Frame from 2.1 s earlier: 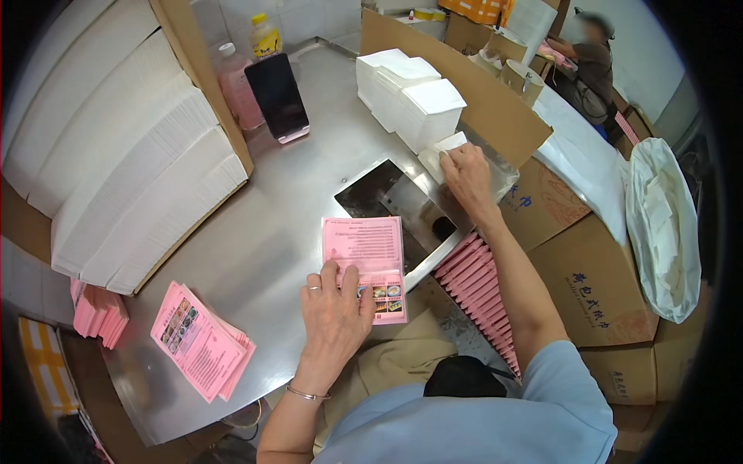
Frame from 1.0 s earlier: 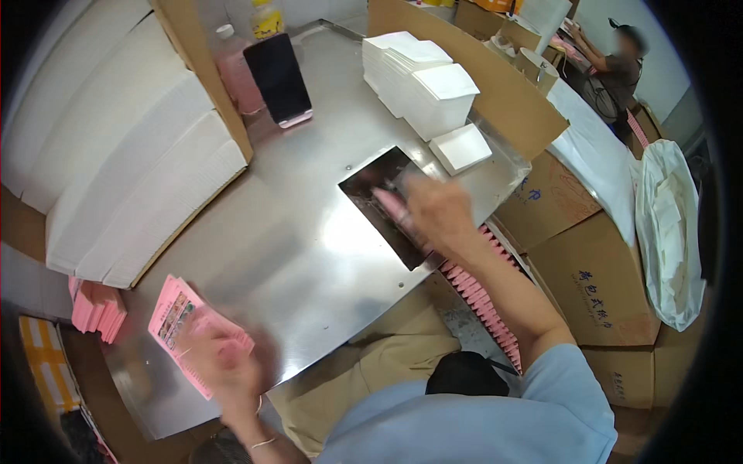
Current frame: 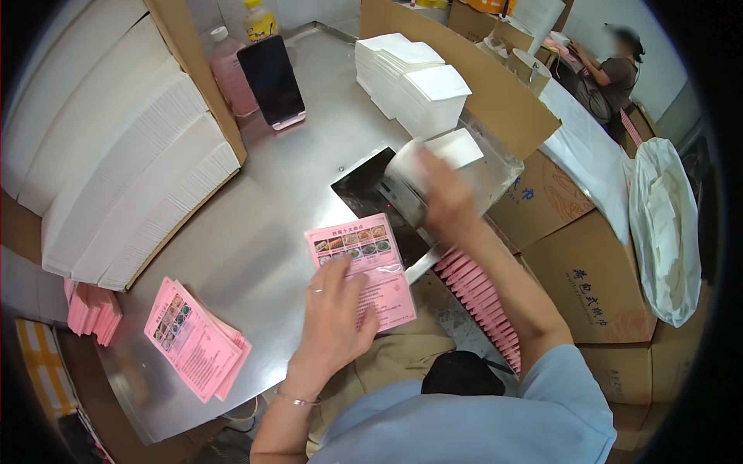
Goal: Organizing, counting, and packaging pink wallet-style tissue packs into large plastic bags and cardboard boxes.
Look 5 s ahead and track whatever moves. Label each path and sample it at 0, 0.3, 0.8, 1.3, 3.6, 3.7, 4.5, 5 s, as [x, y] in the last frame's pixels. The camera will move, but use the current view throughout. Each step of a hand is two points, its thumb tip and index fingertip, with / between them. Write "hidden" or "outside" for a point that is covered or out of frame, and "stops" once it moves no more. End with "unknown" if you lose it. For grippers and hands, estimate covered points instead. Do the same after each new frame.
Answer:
pink tissue sleeve: [362, 274] [332, 233] [345, 269] [354, 251] [420, 208] [420, 208] hidden hidden
pink tissue sleeve: [192, 339] [192, 339] [192, 339] [192, 339] [197, 336] [193, 337] [352, 256] [334, 262]
stack of white tissues: [433, 101] [433, 101] [433, 101] [433, 101] [429, 112] [444, 126] [443, 134] [443, 134]
folded white tissue bundle: [457, 148] [457, 148] [438, 166] hidden hidden hidden hidden hidden
left hand: [371, 308]/[362, 280] [365, 292]/[331, 247] [361, 285]/[333, 256] [376, 286]/[355, 259] [202, 355]/[193, 345] [198, 347]/[193, 340] [371, 301]/[352, 260] [353, 286]/[324, 256]
right hand: [424, 189]/[417, 163] [347, 265]/[334, 247] [429, 180]/[442, 177] [426, 98]/[429, 93] [419, 141]/[428, 109] [434, 148]/[444, 123] [373, 298]/[351, 285] [437, 140]/[451, 126]

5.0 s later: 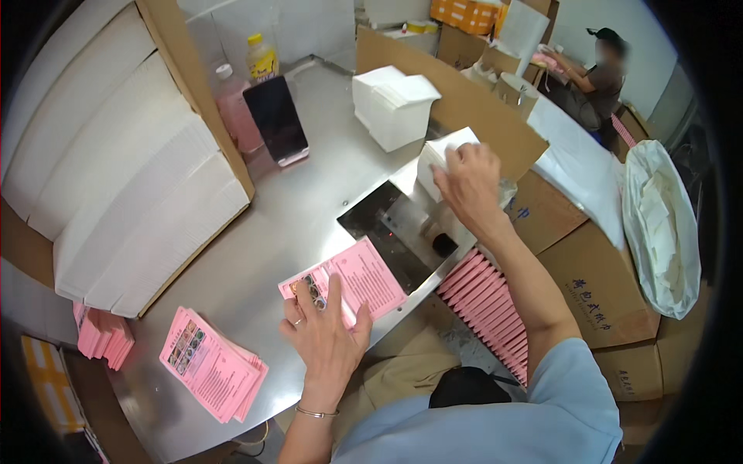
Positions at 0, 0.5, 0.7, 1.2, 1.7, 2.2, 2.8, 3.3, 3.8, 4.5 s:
pink tissue sleeve: [344, 289] [367, 293] [360, 282] [412, 229] [412, 229] hidden hidden hidden hidden hidden
pink tissue sleeve: [209, 363] [209, 363] [209, 363] [206, 361] [333, 297] [337, 300] [337, 284] [359, 287] [348, 278] [318, 249]
folded white tissue bundle: [453, 146] [406, 192] [367, 296] hidden hidden hidden hidden hidden hidden hidden
folded white tissue bundle: hidden hidden hidden hidden [448, 156] [448, 156] [335, 280] hidden hidden hidden
folded white tissue bundle: hidden hidden hidden hidden hidden hidden hidden [443, 162] [336, 270] hidden
left hand: [361, 311]/[333, 283] [373, 323]/[356, 291] [365, 327]/[347, 276] [215, 386]/[203, 374] [345, 316]/[336, 299] [351, 314]/[339, 316] [361, 315]/[328, 280] [370, 317]/[344, 292] [376, 327]/[353, 271] [346, 316]/[323, 267]
right hand: [435, 171]/[447, 157] [426, 218]/[414, 192] [366, 319]/[352, 302] [422, 194]/[425, 182] [442, 168]/[445, 166] [450, 170]/[447, 158] [346, 311]/[333, 297] [444, 176]/[443, 167] [359, 280]/[339, 255] [332, 271]/[324, 260]

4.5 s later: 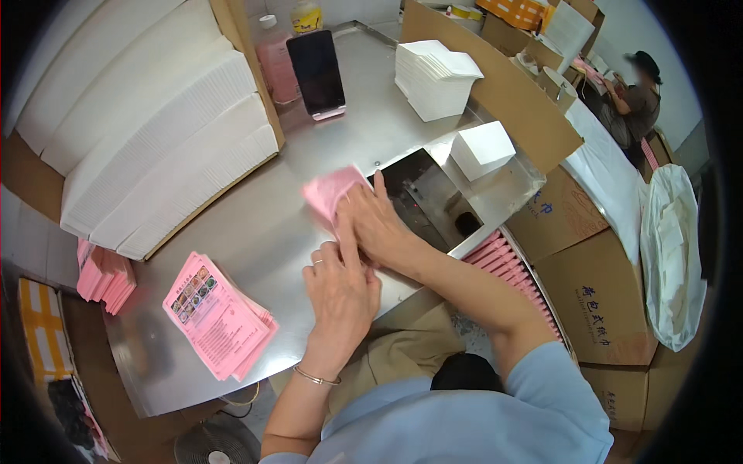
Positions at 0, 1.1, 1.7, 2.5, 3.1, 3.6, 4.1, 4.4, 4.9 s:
pink tissue sleeve: [344, 209] [458, 227] hidden hidden hidden hidden hidden hidden hidden
pink tissue sleeve: [215, 314] [365, 258] [382, 247] [385, 256] [416, 207] [449, 207] hidden hidden hidden
pink tissue sleeve: hidden [222, 315] [222, 315] [222, 315] [222, 315] [247, 284] [376, 243] [341, 255] [374, 256]
left hand: [364, 280]/[349, 225] [373, 282]/[360, 272] [383, 298]/[364, 243] [385, 287]/[375, 256] [333, 319]/[338, 292] [255, 303]/[253, 291] [384, 293]/[360, 239] [338, 272]/[314, 244] [371, 287]/[350, 259]
right hand: [355, 233]/[349, 220] [475, 158]/[479, 152] [379, 283]/[369, 271] [478, 165]/[476, 146] [423, 214]/[426, 211] [473, 159]/[478, 159] [361, 292]/[349, 272] [425, 186]/[430, 181] [480, 168]/[481, 161]

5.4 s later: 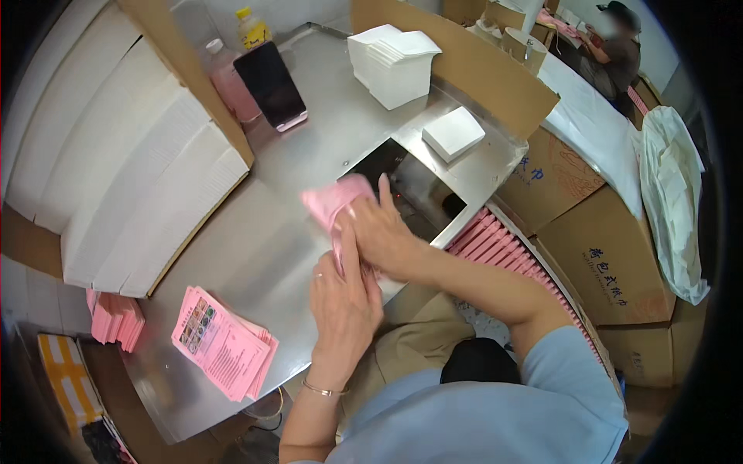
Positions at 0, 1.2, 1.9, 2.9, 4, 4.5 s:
pink tissue sleeve: [221, 343] [364, 254] [363, 253] [395, 205] hidden hidden
pink tissue sleeve: hidden [224, 336] [224, 336] [224, 336] [230, 309] [331, 272]
small stack of white tissues: [405, 46] [405, 46] [405, 46] [405, 46] [401, 56] [450, 92]
left hand: [366, 286]/[347, 235] [376, 302]/[347, 260] [385, 282]/[348, 259] [288, 335]/[276, 317] [229, 324]/[227, 321] [328, 298]/[328, 294]
right hand: [359, 240]/[349, 222] [389, 247]/[372, 230] [447, 146]/[453, 147] [408, 208]/[419, 207] [406, 70]/[413, 69] [447, 86]/[452, 81]

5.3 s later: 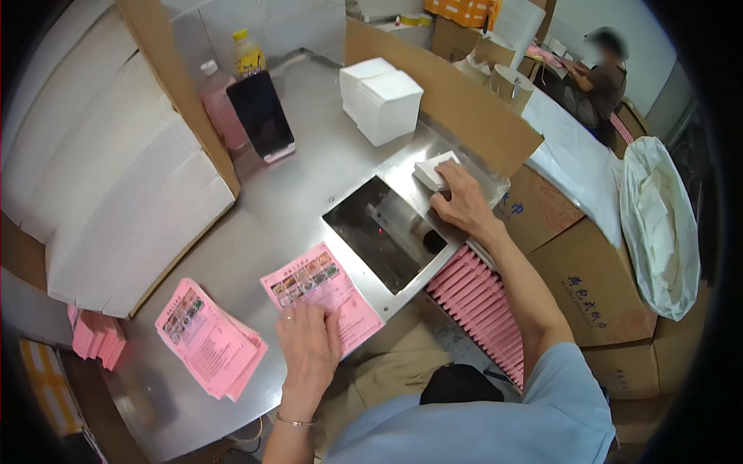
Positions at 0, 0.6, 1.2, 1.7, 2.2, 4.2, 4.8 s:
pink tissue sleeve: [322, 302] [323, 300] [334, 274] [306, 300] [317, 293] [328, 252] [409, 228]
small stack of white tissues: [437, 172] [439, 174] [439, 174] [418, 186] hidden hidden hidden
stack of white tissues: [390, 108] [390, 108] [390, 108] [390, 108] [379, 111] [431, 181] [431, 181]
left hand: [334, 313]/[327, 314] [334, 312]/[327, 314] [355, 323]/[313, 282] [337, 322]/[304, 293] [337, 312]/[312, 301] [351, 327]/[329, 276] [211, 355]/[204, 344]
right hand: [439, 192]/[438, 171] [439, 177]/[443, 179] [336, 305]/[328, 287] [415, 206]/[419, 193] [383, 94]/[383, 88] [335, 275]/[326, 261] [433, 165]/[439, 159]

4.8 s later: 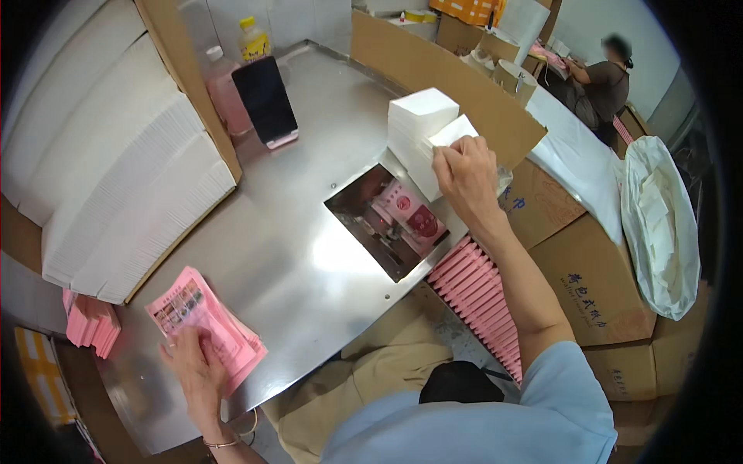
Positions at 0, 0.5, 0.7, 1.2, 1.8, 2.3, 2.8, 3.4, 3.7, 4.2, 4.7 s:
pink tissue sleeve: [200, 325] [326, 266] [312, 267] [328, 278] [337, 281] [333, 269] [378, 230] [421, 230] hidden hidden hidden
pink tissue sleeve: hidden [203, 329] [203, 329] [203, 329] [203, 329] [203, 329] [200, 324] [345, 275] [343, 277] [341, 254] [322, 278]
folded white tissue bundle: [452, 135] [344, 300] hidden hidden hidden hidden hidden hidden hidden hidden hidden
folded white tissue bundle: hidden hidden hidden [443, 140] [445, 139] [346, 305] hidden hidden hidden hidden hidden
left hand: [204, 344]/[198, 331] [346, 319]/[324, 272] [348, 306]/[316, 260] [349, 306]/[308, 281] [342, 295]/[320, 278] [339, 314]/[322, 270] [243, 350]/[237, 336] [358, 304]/[355, 289] [351, 305]/[347, 294] [359, 308]/[329, 258] [343, 296]/[315, 273]
right hand: [436, 152]/[443, 147] [358, 327]/[340, 309] [341, 291]/[328, 276] [439, 157]/[443, 155] [443, 157]/[442, 152] [356, 318]/[341, 305] [406, 219]/[410, 219] [445, 156]/[448, 145] [448, 157]/[449, 149] [352, 279]/[342, 263] [438, 168]/[441, 154]

